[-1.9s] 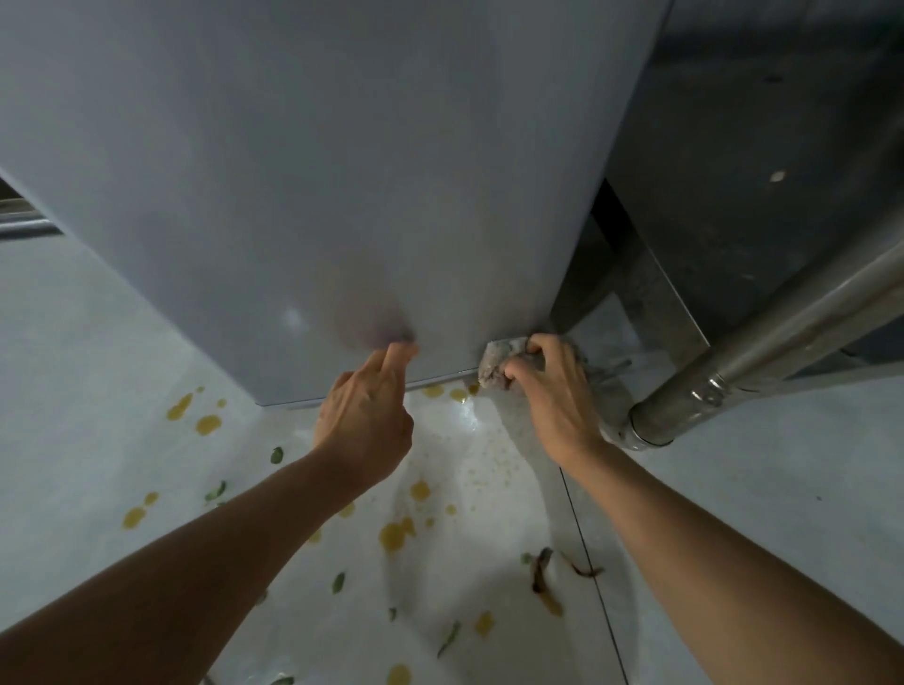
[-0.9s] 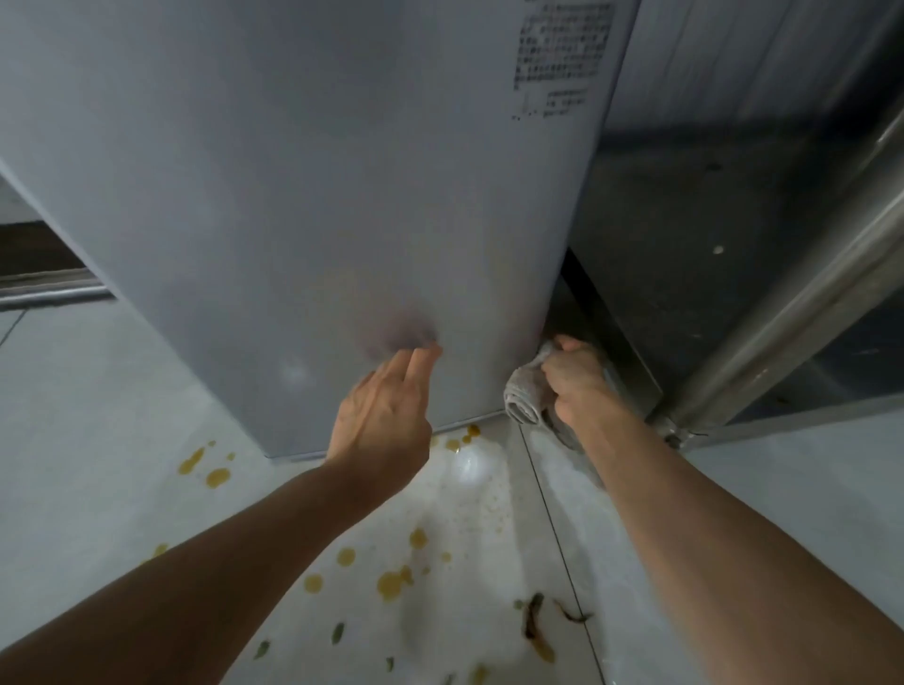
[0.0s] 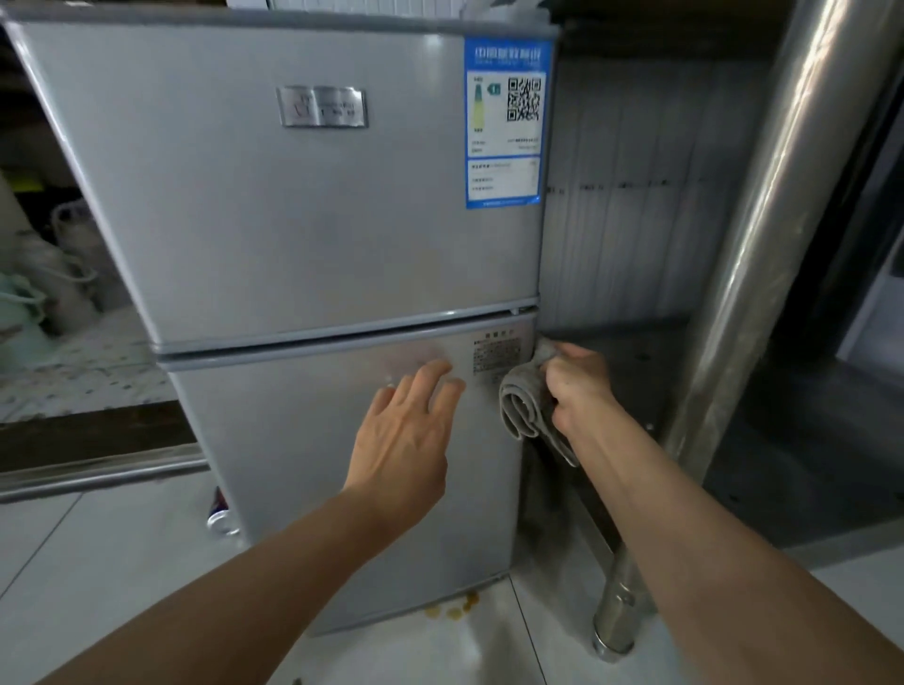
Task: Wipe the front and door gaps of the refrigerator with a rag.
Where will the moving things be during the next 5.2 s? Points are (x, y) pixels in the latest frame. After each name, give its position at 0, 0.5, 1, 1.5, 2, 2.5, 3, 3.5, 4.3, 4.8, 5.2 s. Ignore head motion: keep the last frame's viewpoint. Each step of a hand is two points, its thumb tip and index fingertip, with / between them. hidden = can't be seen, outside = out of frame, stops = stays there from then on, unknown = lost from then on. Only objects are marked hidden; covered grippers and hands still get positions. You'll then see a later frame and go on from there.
grey-brown rag: (528, 398) (539, 332) (543, 189) (547, 38) outside outside outside (58, 127) (326, 309) outside outside
left hand: (429, 441)/(463, 373) (405, 365)/(445, 299) (396, 275)/(446, 205) (350, 251)/(397, 167) (263, 244)/(313, 156) (129, 295)/(180, 203) outside/(31, 215) outside/(25, 256) (125, 425)/(156, 341) outside outside
right hand: (532, 348)/(526, 338) (544, 280)/(537, 270) (554, 127)/(544, 114) (548, 59)/outside (461, 59)/outside (175, 39)/outside outside (135, 156)/(39, 79) (368, 323)/(324, 275) outside outside

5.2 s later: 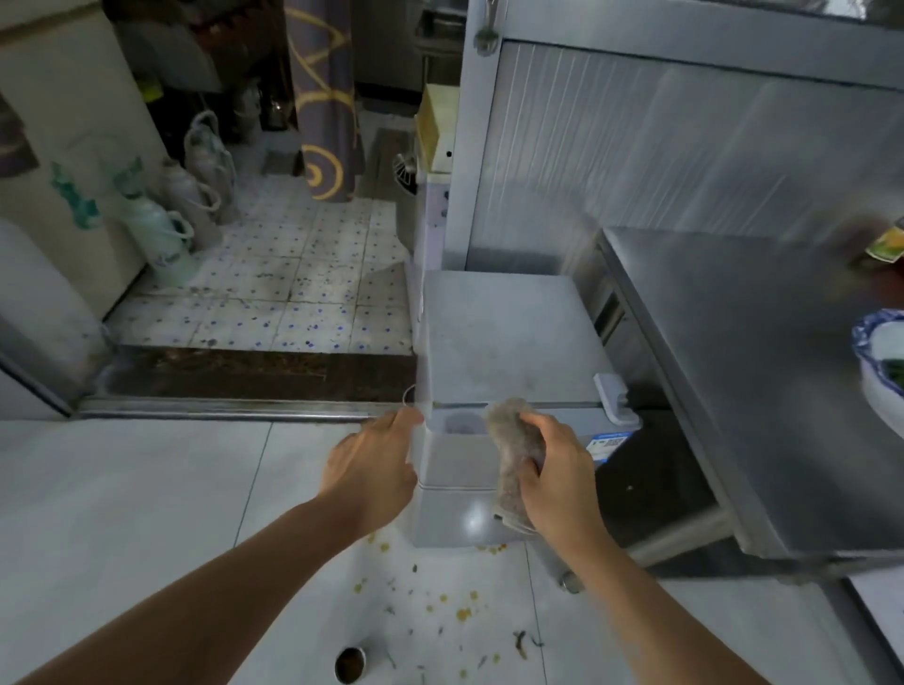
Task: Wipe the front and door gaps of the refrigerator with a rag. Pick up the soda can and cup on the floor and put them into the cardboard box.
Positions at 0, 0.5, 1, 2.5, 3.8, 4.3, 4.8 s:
grey-brown rag: (511, 446) (472, 366) (455, 391) stops
white cup with dark inside: (350, 664) (350, 664) (350, 664) (350, 664) (358, 663) (353, 677) outside
left hand: (409, 459)/(420, 413) (402, 418)/(409, 384) (400, 429)/(405, 385) outside/(308, 659) (355, 679)/(366, 641) outside/(363, 652) outside/(413, 651)
right hand: (523, 453)/(520, 411) (475, 375)/(482, 335) (461, 407)/(486, 368) outside outside outside outside

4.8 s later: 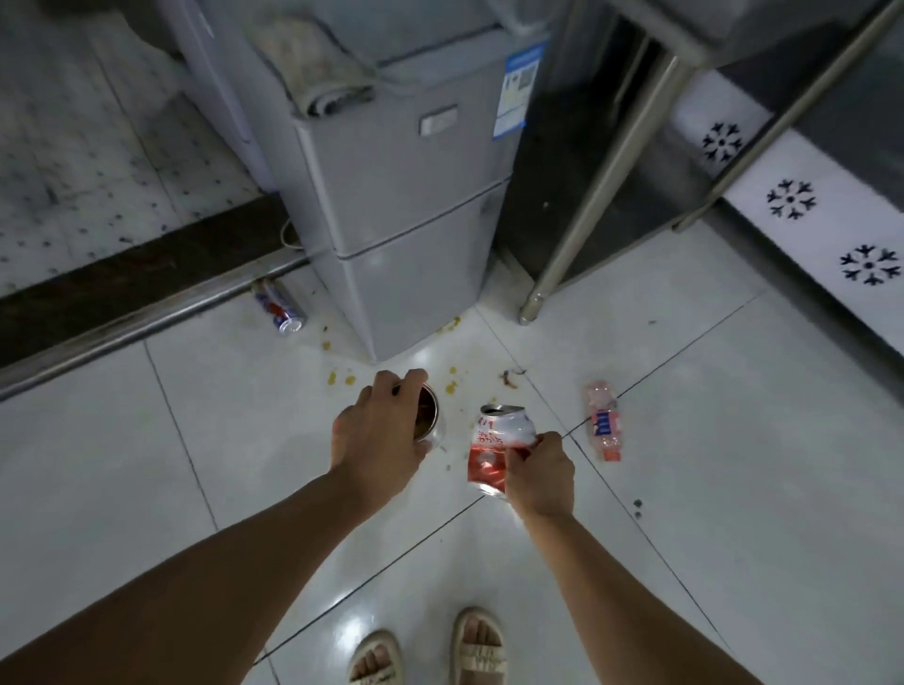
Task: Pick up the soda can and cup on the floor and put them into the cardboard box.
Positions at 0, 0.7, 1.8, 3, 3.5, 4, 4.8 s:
white cup with dark inside: (425, 414) hidden hidden hidden hidden hidden outside
dented red and white soda can: (499, 449) outside hidden hidden hidden hidden outside
left hand: (431, 431)/(422, 368) outside unknown
right hand: (517, 444)/(533, 444) outside unknown

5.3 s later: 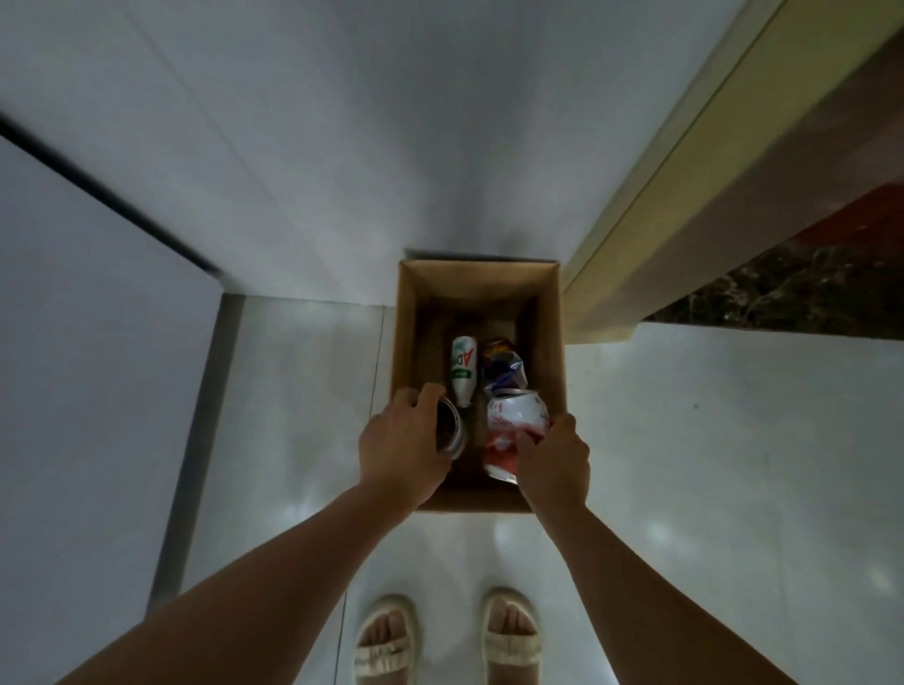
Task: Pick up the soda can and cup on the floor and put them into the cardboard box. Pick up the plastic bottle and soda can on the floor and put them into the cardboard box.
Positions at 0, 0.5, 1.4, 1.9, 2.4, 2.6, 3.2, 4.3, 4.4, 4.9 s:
white cup with dark inside: (449, 427) (458, 440) (458, 465) (458, 465) hidden hidden hidden hidden hidden hidden
dented red and white soda can: (513, 434) (493, 435) (501, 456) (501, 456) hidden hidden hidden hidden hidden hidden
left hand: (450, 446)/(440, 382) (454, 456)/(453, 407) (460, 482)/(451, 416) (341, 623)/(284, 436) unknown
right hand: (521, 427)/(549, 418) (499, 440)/(517, 427) (511, 458)/(534, 439) (464, 530)/(509, 404) unknown

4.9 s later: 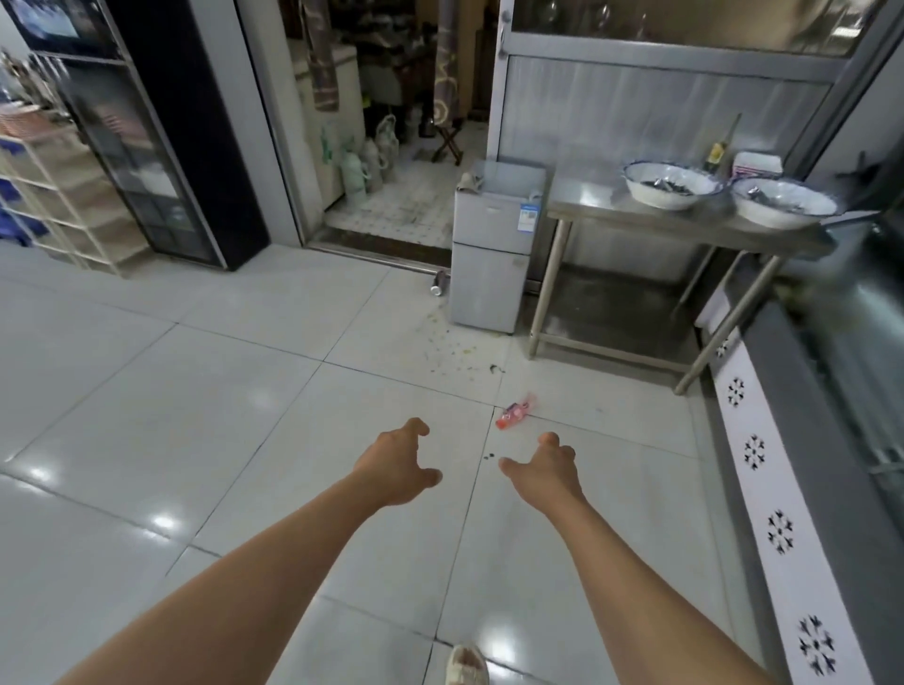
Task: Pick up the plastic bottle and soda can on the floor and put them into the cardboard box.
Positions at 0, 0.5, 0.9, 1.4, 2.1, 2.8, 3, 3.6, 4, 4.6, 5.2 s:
pink plastic bottle with blue label: (516, 412) (516, 412) (516, 412) (516, 412) (516, 411) (514, 413) (506, 389) (470, 306) (435, 275) (416, 243) (437, 248)
left hand: (441, 471)/(425, 427) (455, 308)/(445, 291) (457, 267)/(455, 258) (487, 284)/(487, 278) (485, 377)/(490, 370) (484, 375)/(487, 368) (481, 351)/(483, 343) (445, 267)/(442, 258) (397, 238)/(394, 231) (373, 209)/(372, 204) (408, 210)/(410, 206)
right hand: (500, 457)/(540, 440) (496, 315)/(523, 313) (487, 283)/(513, 289) (509, 308)/(526, 316) (503, 390)/(525, 396) (500, 390)/(519, 397) (493, 365)/(512, 370) (454, 282)/(475, 281) (414, 251)/(433, 251) (395, 219)/(413, 221) (419, 221)/(434, 226)

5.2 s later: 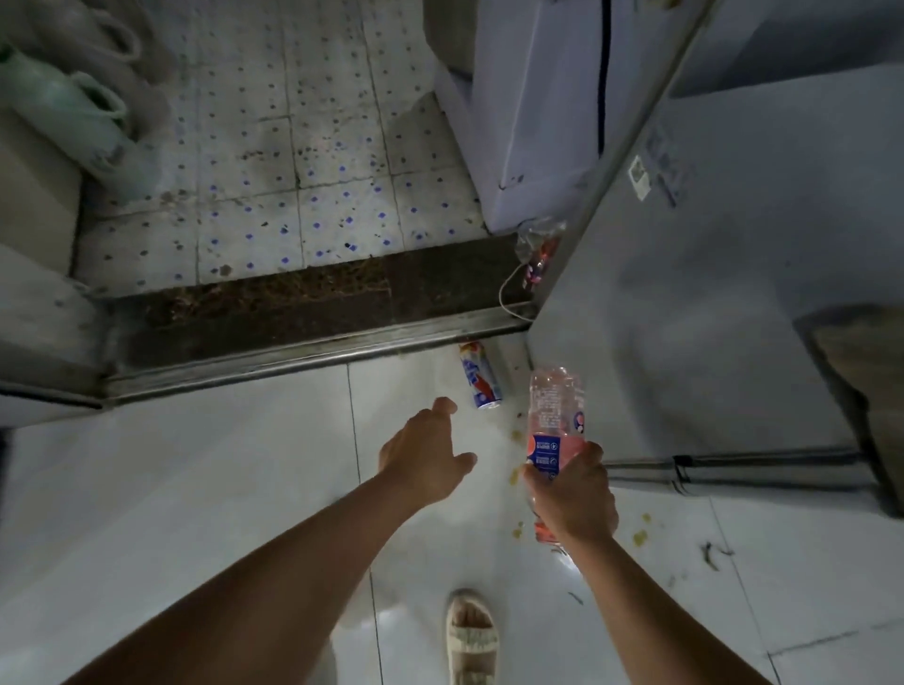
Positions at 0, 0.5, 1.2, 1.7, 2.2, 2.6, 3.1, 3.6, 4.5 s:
pink plastic bottle with blue label: (555, 438) (527, 419) (520, 420) (518, 419) (516, 411) (562, 464) outside hidden hidden
tall blue and silver can: (480, 374) (480, 374) (480, 368) (479, 371) (458, 360) (482, 365) outside hidden hidden
left hand: (476, 449)/(452, 398) (478, 400)/(466, 370) (496, 380)/(465, 372) (493, 389)/(467, 375) (464, 392)/(441, 349) (477, 418)/(461, 333) outside unknown
right hand: (527, 461)/(580, 448) (502, 427)/(543, 436) (501, 426)/(533, 430) (499, 425)/(532, 428) (489, 419)/(536, 421) (516, 466)/(596, 493) outside unknown

